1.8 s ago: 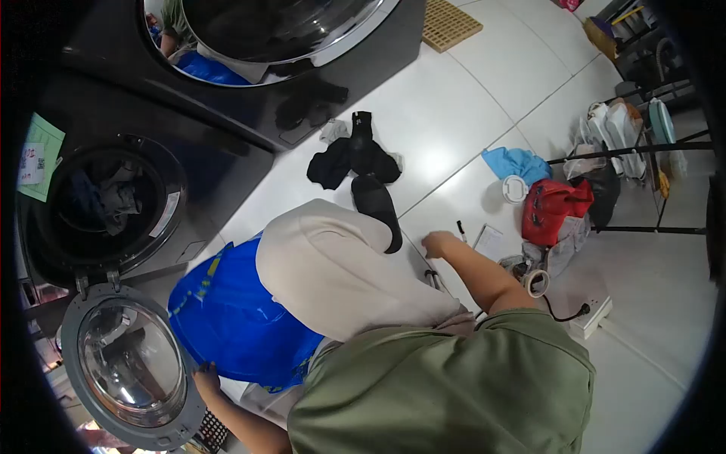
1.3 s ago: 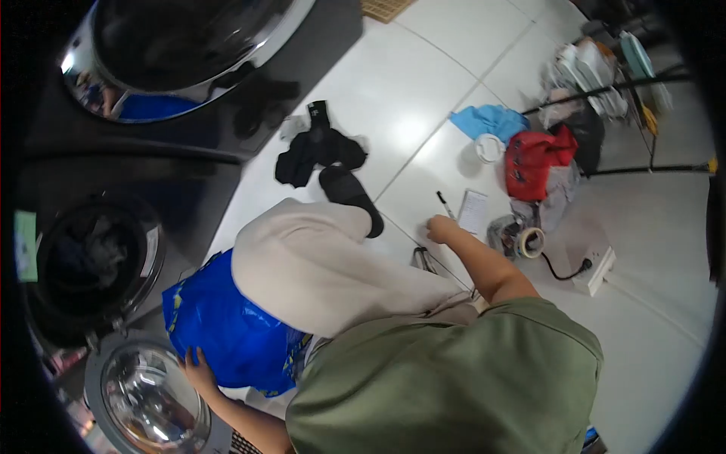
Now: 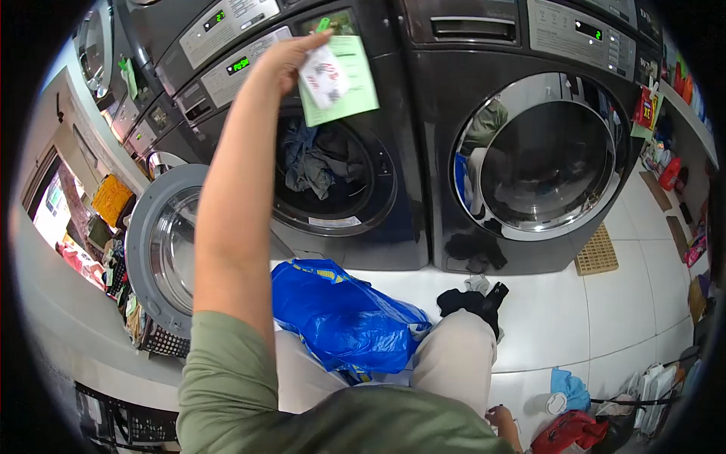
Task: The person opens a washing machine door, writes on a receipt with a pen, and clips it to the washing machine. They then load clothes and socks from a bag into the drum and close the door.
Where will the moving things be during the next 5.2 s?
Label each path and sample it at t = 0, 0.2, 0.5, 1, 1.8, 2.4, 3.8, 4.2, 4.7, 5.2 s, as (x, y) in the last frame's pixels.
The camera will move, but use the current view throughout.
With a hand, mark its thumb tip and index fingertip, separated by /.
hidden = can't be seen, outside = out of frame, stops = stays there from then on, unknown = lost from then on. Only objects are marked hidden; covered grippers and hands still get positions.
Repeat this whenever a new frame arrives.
green receipt with white tag and clip: (337, 77) (312, 58) (320, 60) (342, 60) (463, 289) (451, 274) (440, 325) (446, 326) (428, 329) (426, 330)
black-capped pen: hidden hidden hidden hidden hidden hidden (488, 420) (533, 336) (490, 342) (484, 343)
left hand: (331, 32)/(333, 42) (322, 17)/(316, 31) (325, 22)/(323, 30) (339, 19)/(335, 14) (399, 326)/(411, 305) (395, 278)/(397, 269) (421, 321)/(422, 323) (426, 329)/(430, 330) (411, 320)/(423, 317) (409, 319)/(421, 317)
right hand: (483, 416)/(489, 411) (484, 400)/(488, 397) (480, 402)/(484, 401) (489, 410)/(490, 410) (480, 321)/(481, 319) (443, 283)/(442, 280) (480, 424)/(486, 426) (526, 326)/(521, 325) (447, 320)/(450, 335) (444, 320)/(446, 339)

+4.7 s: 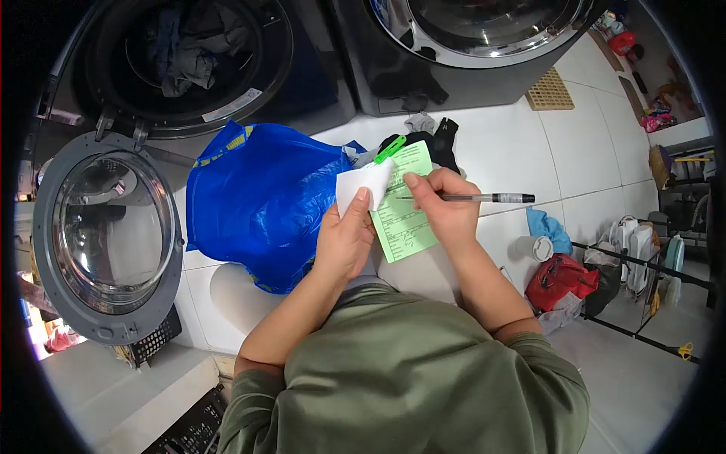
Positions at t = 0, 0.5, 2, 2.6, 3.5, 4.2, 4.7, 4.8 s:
green receipt with white tag and clip: (397, 202) (394, 203) (322, 148) (258, 20) hidden outside stops
black-capped pen: (482, 197) (474, 200) (354, 11) hidden hidden (476, 256) (475, 264) (475, 265)
long black socks: (445, 141) (445, 141) (445, 141) (445, 141) (445, 141) (445, 141) (454, 141) (483, 132)
left hand: (363, 189)/(377, 180) (359, 189)/(374, 181) (306, 211)/(301, 154) (247, 192)/(201, 135) (234, 171)/(223, 150) (334, 180)/(337, 168) (413, 206)/(430, 187) (412, 203)/(430, 185)
right hand: (414, 176)/(423, 197) (409, 177)/(419, 202) (300, 90)/(307, 58) unknown

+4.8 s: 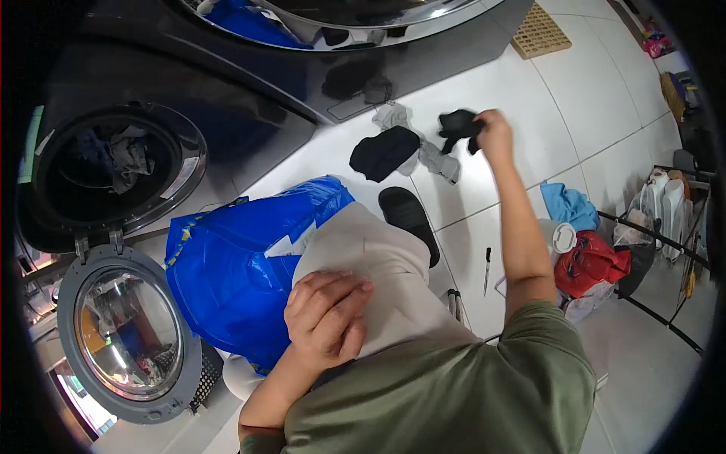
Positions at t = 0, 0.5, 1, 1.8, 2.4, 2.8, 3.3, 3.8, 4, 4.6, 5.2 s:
long black socks: (459, 128) (534, 126) (534, 126) (534, 126) (534, 126) (534, 126) (534, 126) (534, 126) (534, 126) (534, 129) (410, 186)
black socks with colorful lettering: (383, 153) (380, 153) (488, 99) (496, 105) (496, 105) (492, 105) (511, 117) (489, 113) (482, 114) (491, 118) (445, 105)
gray socks: (417, 143) (417, 143) (417, 143) (421, 139) (432, 137) (438, 138) (438, 138) (438, 138) (438, 138) (473, 116) (404, 152)
left hand: (351, 310)/(364, 291) (353, 312)/(365, 296) (358, 310)/(370, 292) (376, 308)/(395, 288) (381, 293)/(400, 273) (385, 290)/(400, 266) (401, 293)/(416, 271) (401, 289)/(417, 269) (400, 287)/(417, 266) (380, 297)/(397, 275) (267, 340)/(264, 327)
right hand: (483, 127)/(475, 119) (402, 141)/(414, 130) (502, 110)/(520, 99) (412, 154)/(422, 151) (433, 168)/(446, 143) (507, 112)/(507, 104) (546, 123)/(545, 119) (494, 122)/(515, 107) (491, 117)/(501, 108) (484, 137)/(502, 130) (443, 140)/(444, 116)

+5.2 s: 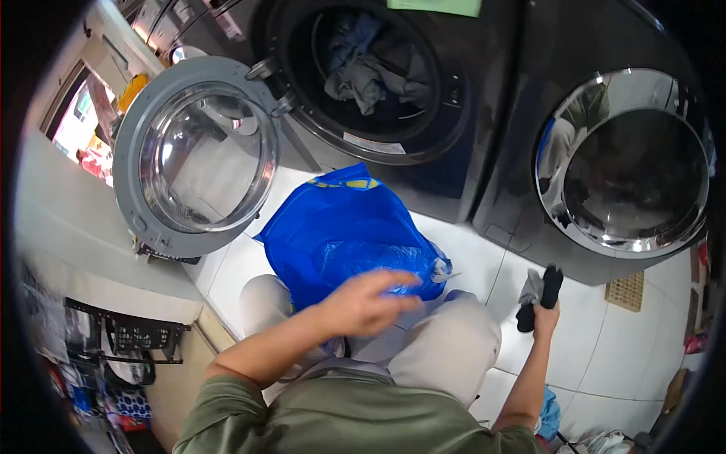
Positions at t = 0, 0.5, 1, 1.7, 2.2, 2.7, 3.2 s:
blue plastic laundry bag: (346, 244) (346, 244) (346, 244) (346, 244) (345, 277) (348, 311) (376, 298)
long black socks: (539, 309) (185, 161) hidden hidden hidden hidden hidden
black socks with colorful lettering: (551, 286) (266, 140) hidden hidden hidden hidden hidden
gray socks: (530, 292) (252, 196) hidden hidden hidden hidden hidden
round washing machine door: (198, 155) (198, 155) (198, 155) (198, 155) (204, 154) (328, 100) (361, 73)
left hand: (393, 310)/(418, 303) (255, 202)/(258, 193) (250, 219)/(251, 206) (267, 210)/(269, 192) (135, 220)/(137, 221) (357, 141)/(327, 124) (456, 72)/(425, 61)
right hand: (534, 304)/(545, 291) (306, 145)/(294, 146) (421, 61)/(415, 51) (411, 26)/(419, 22) (384, 316)/(368, 284) (379, 373)/(376, 358) (505, 408)/(516, 401)

